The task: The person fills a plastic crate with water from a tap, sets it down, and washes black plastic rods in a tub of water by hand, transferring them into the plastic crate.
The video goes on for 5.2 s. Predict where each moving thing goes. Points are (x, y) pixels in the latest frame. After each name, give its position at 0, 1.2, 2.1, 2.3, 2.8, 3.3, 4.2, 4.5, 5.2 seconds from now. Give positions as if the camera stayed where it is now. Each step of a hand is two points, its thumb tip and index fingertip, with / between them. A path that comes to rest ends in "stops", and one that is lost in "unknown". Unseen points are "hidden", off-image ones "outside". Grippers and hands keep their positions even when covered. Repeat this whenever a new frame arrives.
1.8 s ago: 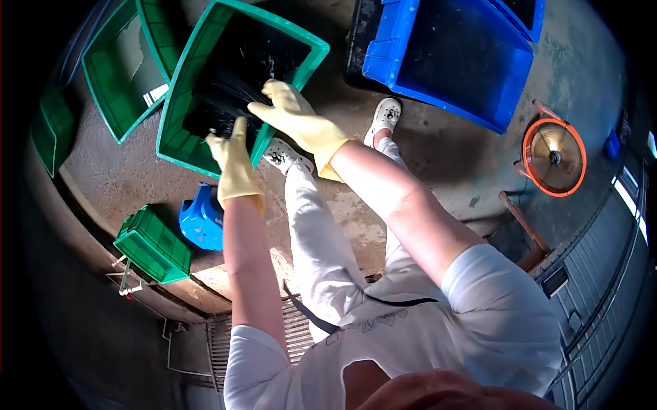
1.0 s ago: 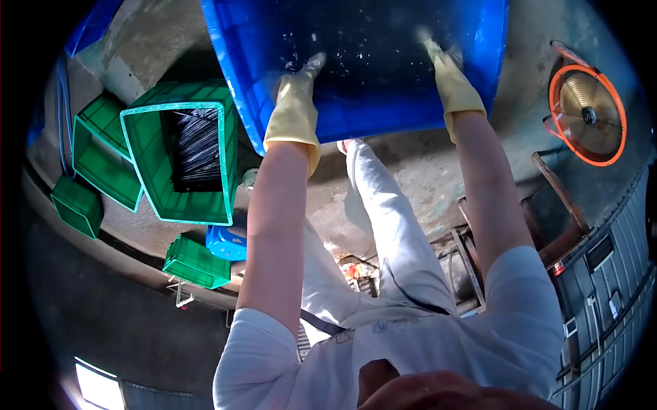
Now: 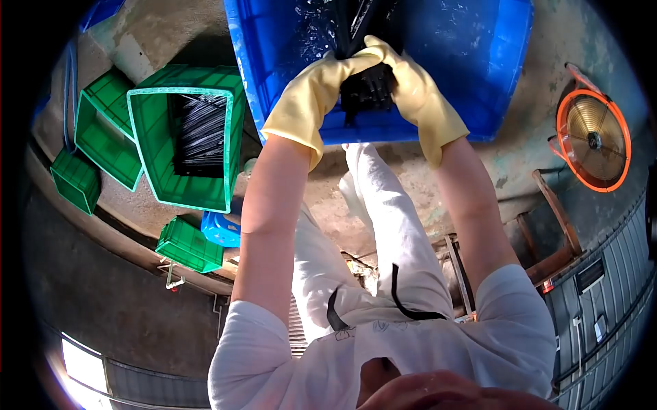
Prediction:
large bundle of black plastic rods: (366, 49) (333, 147) (173, 181) hidden hidden hidden hidden hidden hidden
medium bundle of black plastic rods: hidden hidden hidden hidden hidden hidden (309, 59) (305, 118) (192, 157)
left hand: (342, 71)/(364, 53) (340, 188)/(318, 163) (212, 188)/(198, 173) (215, 171)/(204, 168) (350, 79)/(294, 59) (351, 51)/(327, 51) (333, 61)/(331, 68) (334, 143)/(338, 120) (183, 167)/(191, 161)
right hand: (376, 68)/(366, 40) (330, 190)/(325, 176) (186, 184)/(190, 162) (234, 157)/(229, 147) outside (366, 63)/(361, 48) (385, 101)/(387, 90) (442, 52)/(453, 47) (437, 53)/(439, 50)

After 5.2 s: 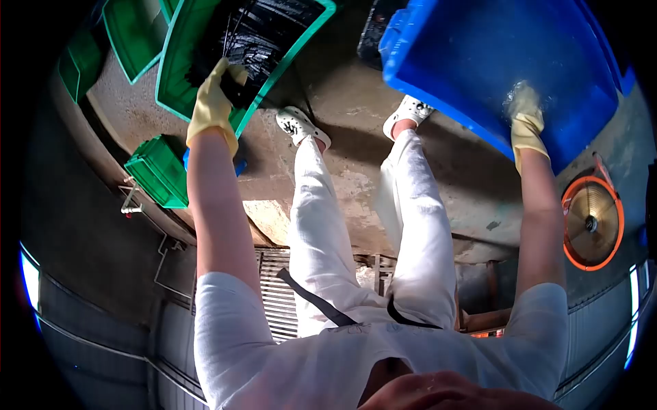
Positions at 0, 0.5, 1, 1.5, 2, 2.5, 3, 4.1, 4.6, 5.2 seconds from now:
single black plastic rod: (303, 90) (303, 90) (318, 91) (289, 82) hidden hidden hidden hidden hidden hidden
single black plastic rod: hidden (529, 83) (536, 136) (528, 131) (536, 138) (538, 135) (542, 136) hidden hidden hidden
left hand: (219, 62)/(231, 62) (305, 110)/(299, 108) (320, 98)/(317, 99) (269, 63)/(277, 76) (243, 69)/(245, 74) (252, 72)/(248, 78) (241, 72)/(239, 68) (257, 163)/(248, 163) (406, 17)/outside (453, 55)/(441, 41)
right hand: (517, 92)/(518, 90) (516, 94)/(510, 96) (518, 116)/(516, 102) (514, 114)/(510, 100) (520, 119)/(515, 107) (520, 117)/(515, 103) (523, 119)/(519, 105) (271, 45)/(284, 27) (585, 144)/(583, 136) (512, 85)/(516, 91)

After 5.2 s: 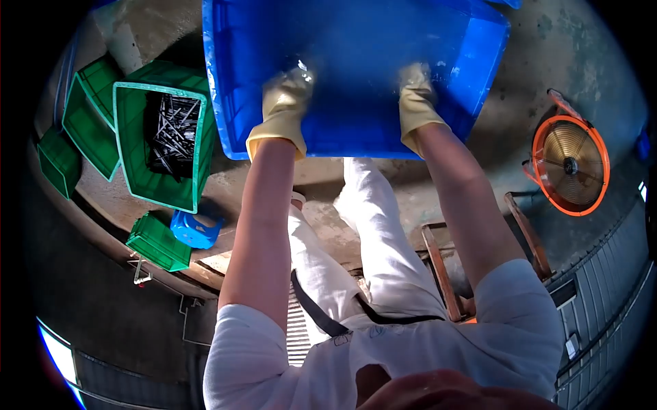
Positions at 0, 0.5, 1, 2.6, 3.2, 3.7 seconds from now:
small bundle of black plastic rods: hidden hidden hidden (312, 135) (216, 220) hidden
left hand: (310, 82)/(299, 73) (292, 66)/(300, 41) (308, 77)/(310, 74) (321, 141)/(335, 142) (215, 191)/(233, 185) (182, 141)/(163, 127)
right hand: (398, 70)/(407, 74) (388, 31)/(395, 16) (391, 23)/(392, 24) (308, 100)/(295, 113) (417, 53)/(429, 40) (470, 71)/(466, 73)

